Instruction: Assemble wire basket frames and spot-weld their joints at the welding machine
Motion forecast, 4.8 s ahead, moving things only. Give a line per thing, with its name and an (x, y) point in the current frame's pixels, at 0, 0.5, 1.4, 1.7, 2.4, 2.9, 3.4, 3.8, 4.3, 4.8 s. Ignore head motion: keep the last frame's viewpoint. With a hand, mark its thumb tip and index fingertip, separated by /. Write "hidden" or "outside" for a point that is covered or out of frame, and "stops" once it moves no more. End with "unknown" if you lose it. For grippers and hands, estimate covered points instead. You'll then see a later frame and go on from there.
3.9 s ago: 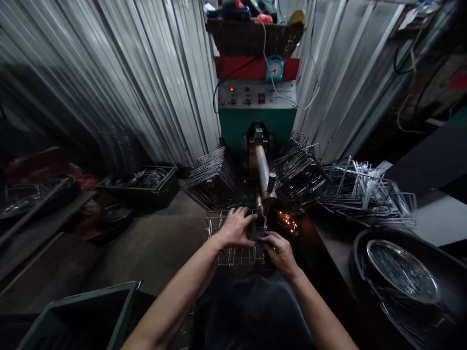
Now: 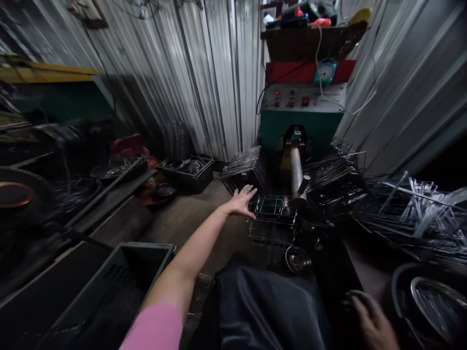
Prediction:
rectangular wire basket: (271, 218) (269, 217) (284, 252) (284, 251) (289, 243) (288, 238) (288, 230) (287, 223) (283, 223) (278, 226)
small metal strip: (348, 295) (306, 295) (276, 248) (277, 254) (281, 239) (283, 232) (286, 221) (287, 212) hidden hidden
left hand: (255, 219)/(256, 189) (257, 223)/(260, 199) (267, 262)/(273, 230) (271, 260)/(275, 228) (274, 250)/(280, 219) (276, 242)/(281, 213) (279, 233)/(281, 205) (280, 222)/(281, 199) (271, 224)/(261, 201) (268, 219)/(260, 203)
right hand: (339, 300)/(335, 294) (306, 297)/(301, 295) (284, 264)/(280, 260) (288, 266)/(282, 261) (291, 251)/(286, 249) (293, 243)/(286, 238) (298, 230)/(293, 226) (299, 223)/(295, 219) unknown

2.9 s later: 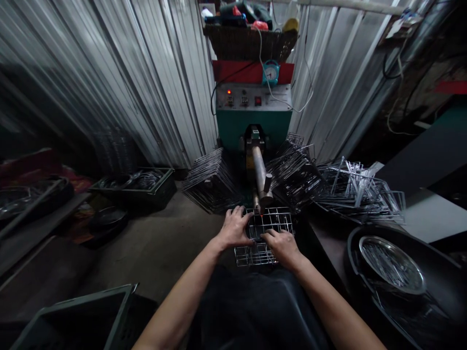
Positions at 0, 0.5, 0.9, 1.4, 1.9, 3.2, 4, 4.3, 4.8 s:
rectangular wire basket: (263, 236) (262, 228) (260, 221) (257, 222) (253, 226) (237, 252) (235, 251) (235, 250) (228, 250)
small metal strip: (258, 231) (259, 219) (259, 211) hidden hidden hidden hidden hidden hidden
small metal strip: hidden hidden hidden hidden (386, 258) (314, 278) (272, 258) (271, 259) (257, 250)
left hand: (253, 244)/(253, 213) (254, 233)/(252, 205) (253, 222)/(251, 199) (245, 226)/(232, 204) (242, 222)/(232, 207) (256, 264)/(255, 227) (263, 269)/(262, 233) (261, 270)/(260, 233) (249, 261)/(252, 226)
right hand: (268, 239)/(261, 237) (271, 226)/(266, 223) (271, 218)/(267, 215) unknown

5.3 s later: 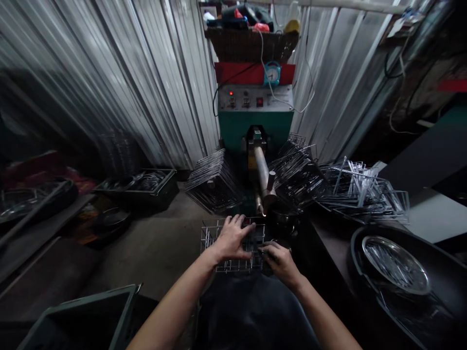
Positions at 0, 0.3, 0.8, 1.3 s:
rectangular wire basket: (233, 245) (235, 241) (237, 238) (242, 234)
small metal strip: (258, 248) (259, 239) (260, 233) (261, 221)
left hand: (249, 258)/(255, 225) (252, 250)/(257, 219) (252, 243)/(257, 215) (253, 232)/(258, 208)
right hand: (264, 254)/(258, 253) (265, 246)/(260, 246) (265, 239)/(260, 239) (265, 229)/(261, 226)

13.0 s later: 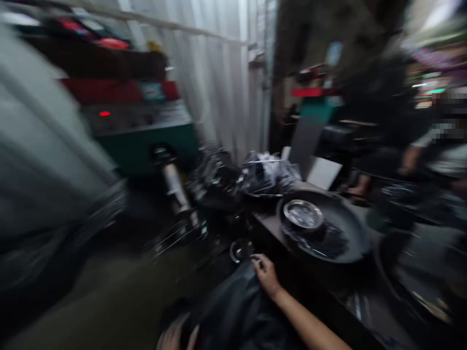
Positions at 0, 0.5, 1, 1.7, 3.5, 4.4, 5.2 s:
rectangular wire basket: (182, 243) (182, 243) (182, 245) (183, 270) (203, 269) (204, 265) (201, 266)
small metal strip: (255, 258) (248, 266) (248, 261) (267, 271) (263, 277) (208, 267) (198, 269)
left hand: (194, 314)/(190, 302) (162, 257)/(149, 232) (163, 258)/(159, 232) (164, 293)/(159, 257) (190, 288)/(176, 263) (202, 287)/(191, 258) unknown
right hand: (253, 264)/(250, 261) (248, 269)/(246, 266) (247, 264)/(246, 262) (271, 269)/(270, 275) (260, 276)/(255, 274) (214, 276)/(209, 271) (211, 277)/(201, 272)

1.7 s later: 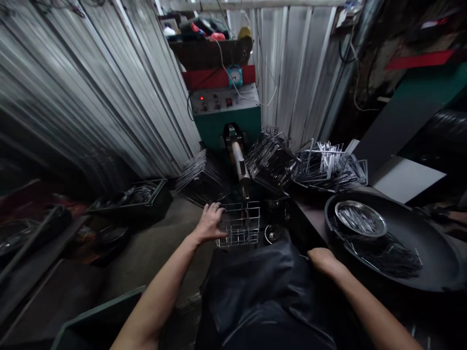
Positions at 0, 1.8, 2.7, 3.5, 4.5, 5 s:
rectangular wire basket: (238, 225) (253, 229) (253, 228) (250, 228) (250, 219) (249, 215)
small metal strip: (304, 256) (300, 259) (256, 230) (248, 229) (245, 220) (245, 208)
left hand: (225, 234)/(224, 210) (242, 238)/(235, 218) (251, 242)/(246, 218) unknown
right hand: (310, 256)/(307, 261) (297, 257)/(293, 253) (260, 238)/(256, 233) (257, 238)/(250, 232) (255, 225)/(248, 224) (254, 216)/(248, 215)

